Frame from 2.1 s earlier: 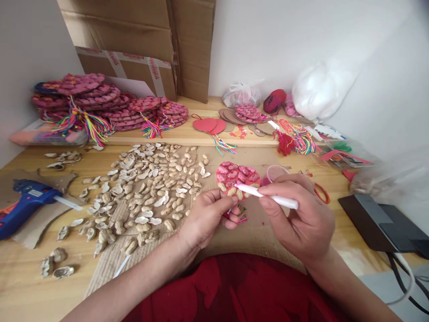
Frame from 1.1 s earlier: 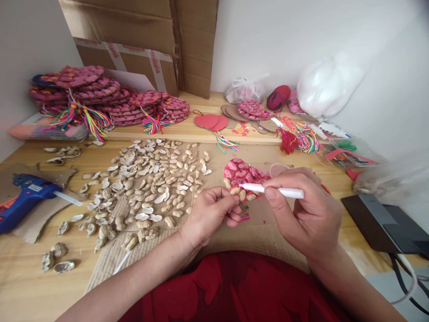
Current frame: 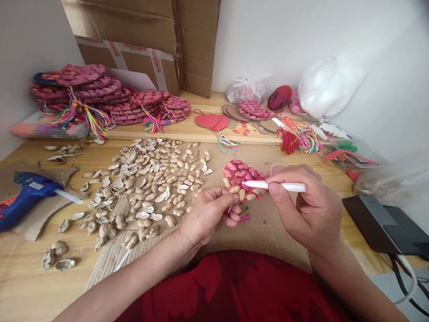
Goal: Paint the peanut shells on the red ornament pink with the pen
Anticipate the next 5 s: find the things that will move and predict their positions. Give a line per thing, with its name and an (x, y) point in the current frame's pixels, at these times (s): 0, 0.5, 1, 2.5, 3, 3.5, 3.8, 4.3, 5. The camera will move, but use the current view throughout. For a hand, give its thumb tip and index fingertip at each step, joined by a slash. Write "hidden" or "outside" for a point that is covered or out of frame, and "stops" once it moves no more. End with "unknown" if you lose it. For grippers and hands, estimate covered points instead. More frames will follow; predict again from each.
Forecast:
round red ornament with peanut shells: (243, 179) (242, 178) (242, 178) (241, 176) (242, 175) (243, 176) (246, 177) (248, 181) (248, 187)
white paint pen: (273, 185) (266, 187) (270, 185) (296, 174) (286, 174) (311, 172) (280, 182) (267, 188) (270, 190)
left hand: (241, 195)/(237, 203) (242, 195)/(237, 203) (240, 194)/(237, 201) (243, 193)/(235, 200) (242, 191)/(234, 198) (240, 193)/(235, 195) (241, 193)/(238, 193) (238, 197)/(238, 199) (236, 199)/(236, 202)
right hand: (267, 189)/(266, 184) (264, 191)/(263, 184) (266, 188)/(265, 183) (295, 169)/(295, 171) (282, 171)/(283, 173) (311, 167)/(312, 165) (280, 185)/(277, 178) (264, 192)/(262, 185) (265, 195)/(263, 188)

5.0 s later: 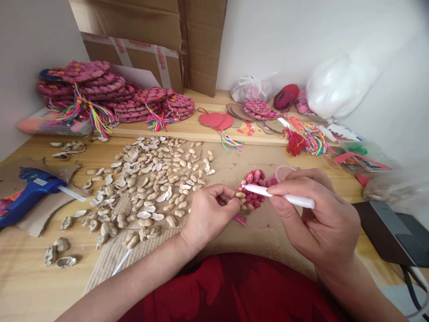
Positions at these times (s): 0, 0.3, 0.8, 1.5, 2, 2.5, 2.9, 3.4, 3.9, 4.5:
round red ornament with peanut shells: (253, 190) (253, 191) (252, 192) (252, 193) (253, 194) (255, 195) (256, 196) (259, 197) (259, 197) (253, 190)
white paint pen: (278, 195) (278, 194) (275, 199) (271, 198) (270, 196) (274, 193) (274, 194) (277, 188) (279, 190) (312, 173)
right hand: (271, 199)/(270, 192) (271, 198)/(271, 191) (270, 202)/(270, 197) (268, 201)/(267, 197) (268, 199)/(267, 195) (270, 198)/(270, 193) (271, 197)/(270, 192) (277, 191)/(275, 186) (277, 193)/(276, 188) (311, 170)/(312, 169)

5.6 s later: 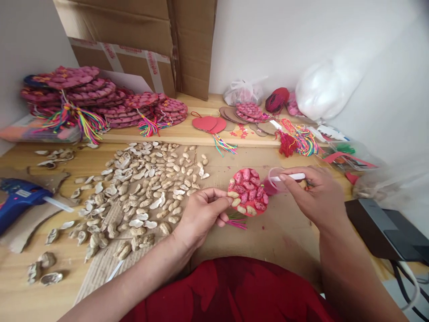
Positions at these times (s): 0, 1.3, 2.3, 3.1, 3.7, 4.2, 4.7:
round red ornament with peanut shells: (248, 191) (249, 196) (247, 196) (253, 200) (255, 202) (253, 200) (250, 195)
white paint pen: (287, 177) (274, 198) (271, 198) (274, 194) (276, 189) (275, 197) (276, 198)
right hand: (283, 175)/(284, 174) (269, 201)/(268, 196) (267, 203)/(267, 198) (270, 197)/(269, 192) (271, 193)/(272, 187) (271, 200)/(271, 195) (275, 199)/(275, 195)

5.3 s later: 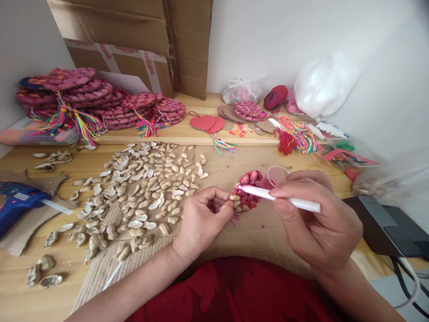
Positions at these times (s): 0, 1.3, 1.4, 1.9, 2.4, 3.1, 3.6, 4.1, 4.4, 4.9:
white paint pen: (278, 198) (278, 204) (279, 204) (280, 204) (278, 203) (271, 206) (276, 199) (284, 194) (282, 193) (280, 200)
right hand: (276, 198)/(277, 193) (271, 206)/(273, 201) (271, 207)/(272, 203) (271, 207)/(271, 203) (273, 203)/(274, 199) (267, 208)/(267, 204) (273, 200)/(273, 196) (278, 196)/(280, 190) (278, 196)/(279, 190) (278, 199)/(278, 196)

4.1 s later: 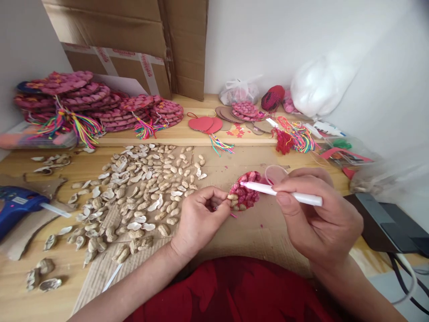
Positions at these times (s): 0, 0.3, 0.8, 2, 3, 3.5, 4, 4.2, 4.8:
round red ornament with peanut shells: (245, 191) (245, 191) (245, 191) (248, 193) (246, 192) (247, 192) (244, 182) (238, 178) (227, 173)
white paint pen: (280, 192) (278, 192) (276, 198) (277, 190) (265, 194) (274, 190) (296, 183) (325, 172) (282, 176)
left hand: (229, 202)/(231, 204) (228, 202)/(230, 203) (227, 203)/(230, 205) (233, 201)/(230, 204) (234, 198)/(230, 201) (233, 197)/(229, 201) (231, 193)/(229, 195) (229, 191)/(226, 192) (232, 192)/(224, 190)
right hand: (275, 195)/(276, 189) (274, 194)/(275, 189) (275, 198)/(274, 195) (272, 195)/(272, 191) (263, 199)/(263, 196) (267, 195)/(267, 190) (293, 185)/(294, 180) (320, 172)/(321, 167) (278, 173)/(278, 173)

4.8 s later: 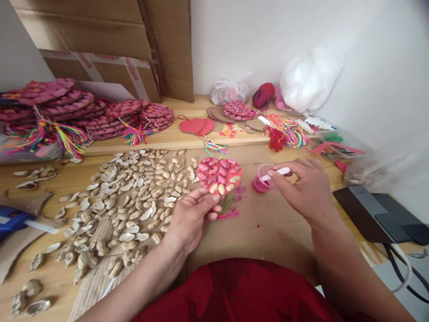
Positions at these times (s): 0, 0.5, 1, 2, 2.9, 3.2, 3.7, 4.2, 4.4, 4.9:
white paint pen: (275, 174) (275, 174) (277, 173) (296, 181) (266, 189) (262, 194) (270, 186) (270, 188) (269, 192) (264, 192)
right hand: (270, 172)/(271, 171) (270, 172)/(271, 171) (273, 170)/(275, 171) (291, 182)/(290, 176) (263, 193)/(262, 187) (260, 197)/(259, 192) (265, 190)/(265, 185) (266, 192)/(265, 187) (266, 194)/(265, 189) (262, 197)/(261, 192)

